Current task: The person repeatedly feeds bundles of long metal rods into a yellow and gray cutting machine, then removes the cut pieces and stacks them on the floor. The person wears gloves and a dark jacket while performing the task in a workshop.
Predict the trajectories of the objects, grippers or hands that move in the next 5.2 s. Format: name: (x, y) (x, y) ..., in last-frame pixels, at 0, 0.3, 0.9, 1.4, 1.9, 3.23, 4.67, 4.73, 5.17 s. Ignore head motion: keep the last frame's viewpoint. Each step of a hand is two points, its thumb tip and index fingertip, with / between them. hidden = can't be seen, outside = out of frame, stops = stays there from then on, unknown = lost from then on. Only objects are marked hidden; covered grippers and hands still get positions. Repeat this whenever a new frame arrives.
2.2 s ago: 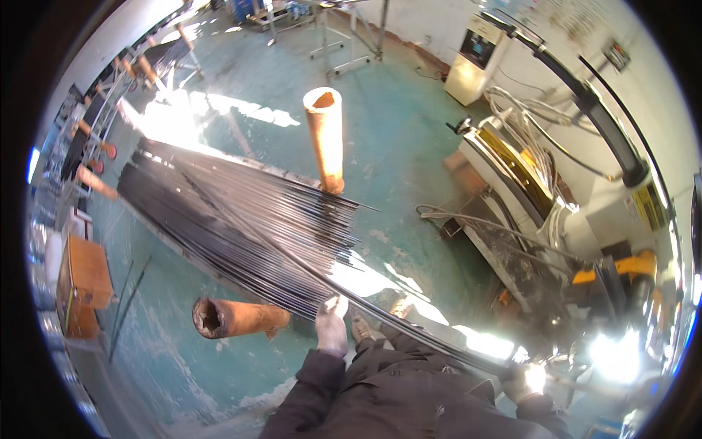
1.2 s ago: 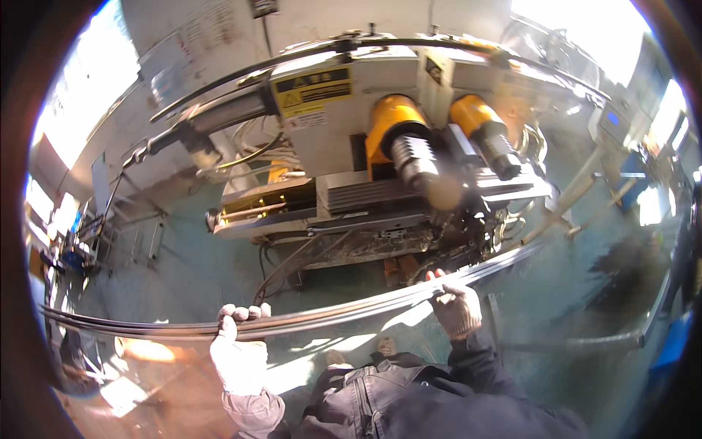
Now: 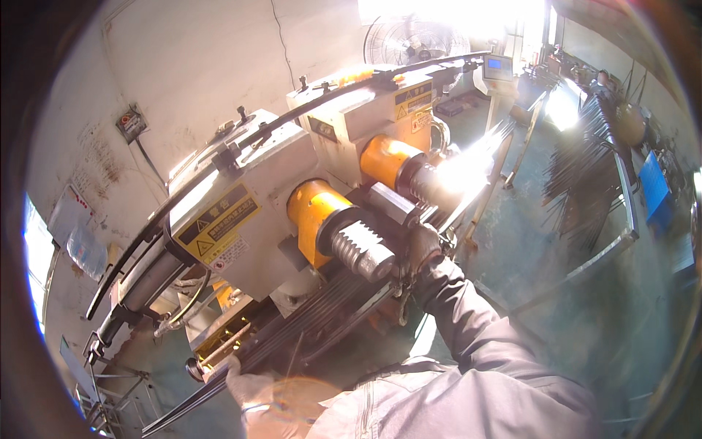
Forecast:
bundle of long dark metal rods: (353, 294) (346, 293) (345, 301) (354, 280) (351, 284) (395, 309) (386, 250) (387, 248) (399, 238)
left hand: (227, 357)/(238, 348) (212, 369)/(219, 358) (223, 367)/(227, 356) (253, 352)/(261, 340) (166, 417)/(169, 409) (266, 394)/(270, 384) (168, 357)/(172, 345) (156, 346)/(160, 335) (127, 236)/(118, 227)
right hand: (403, 246)/(408, 235) (399, 242)/(399, 240) (445, 257)/(434, 263) (435, 295)/(434, 300) (448, 343)/(450, 343) (441, 308)/(443, 313) (411, 213)/(403, 220) (412, 212)/(403, 218) (406, 206)/(402, 205)

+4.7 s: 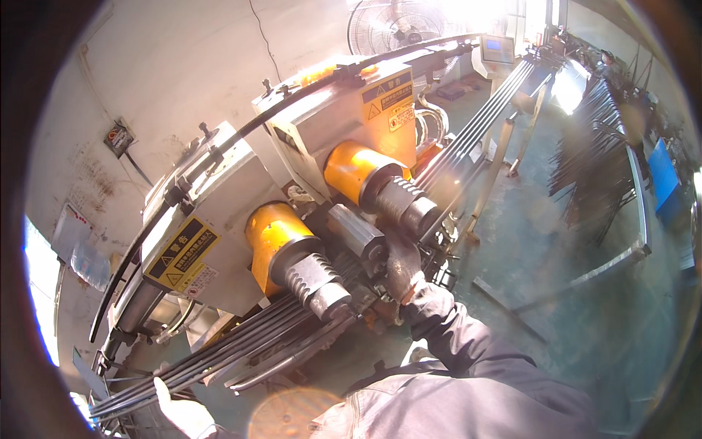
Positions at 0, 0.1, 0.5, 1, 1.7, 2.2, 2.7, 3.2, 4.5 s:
bundle of long dark metal rods: (353, 275) (354, 274) (356, 272) (359, 282) (359, 277) (359, 276) (358, 272) (366, 274) (396, 280)
left hand: (156, 378)/(160, 366) (144, 371)/(148, 359) (96, 296)/(90, 284) (181, 179)/(182, 152) (167, 187)/(177, 168) (164, 187)/(177, 171) (152, 155)/(149, 151) (147, 191)/(143, 173) (108, 287)/(89, 262)
right hand: (384, 231)/(377, 236) (386, 228)/(378, 234) (377, 224)/(374, 222) (375, 228)/(372, 227) (374, 230)/(371, 225) (375, 227)/(370, 225) (374, 226)/(369, 224) (373, 237)/(371, 233) (394, 259)/(387, 249)

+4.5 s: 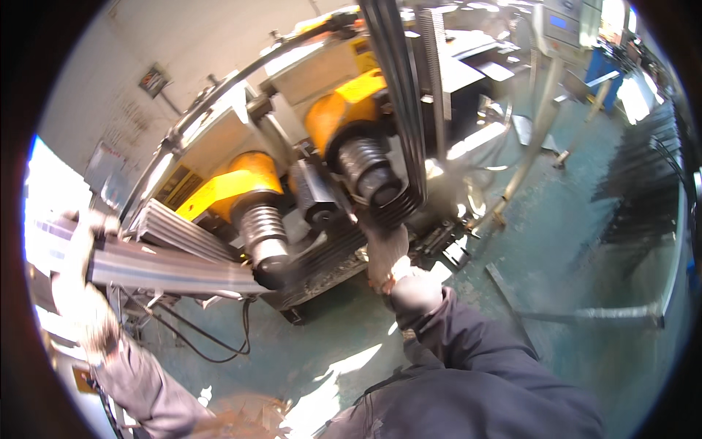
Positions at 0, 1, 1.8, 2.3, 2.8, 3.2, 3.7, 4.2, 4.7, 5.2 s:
bundle of long dark metal rods: (335, 252) (655, 265) hidden hidden hidden hidden hidden hidden hidden hidden
left hand: (87, 229)/(80, 212) (479, 367)/(478, 356) outside outside outside outside outside outside outside outside
right hand: (369, 226)/(364, 214) (678, 250)/(676, 254) (459, 370)/(457, 359) (318, 423)/(313, 413) (268, 438)/(251, 425) (273, 438)/(269, 433) outside/(267, 435) outside (356, 430)/(357, 419) (409, 345)/(403, 342)

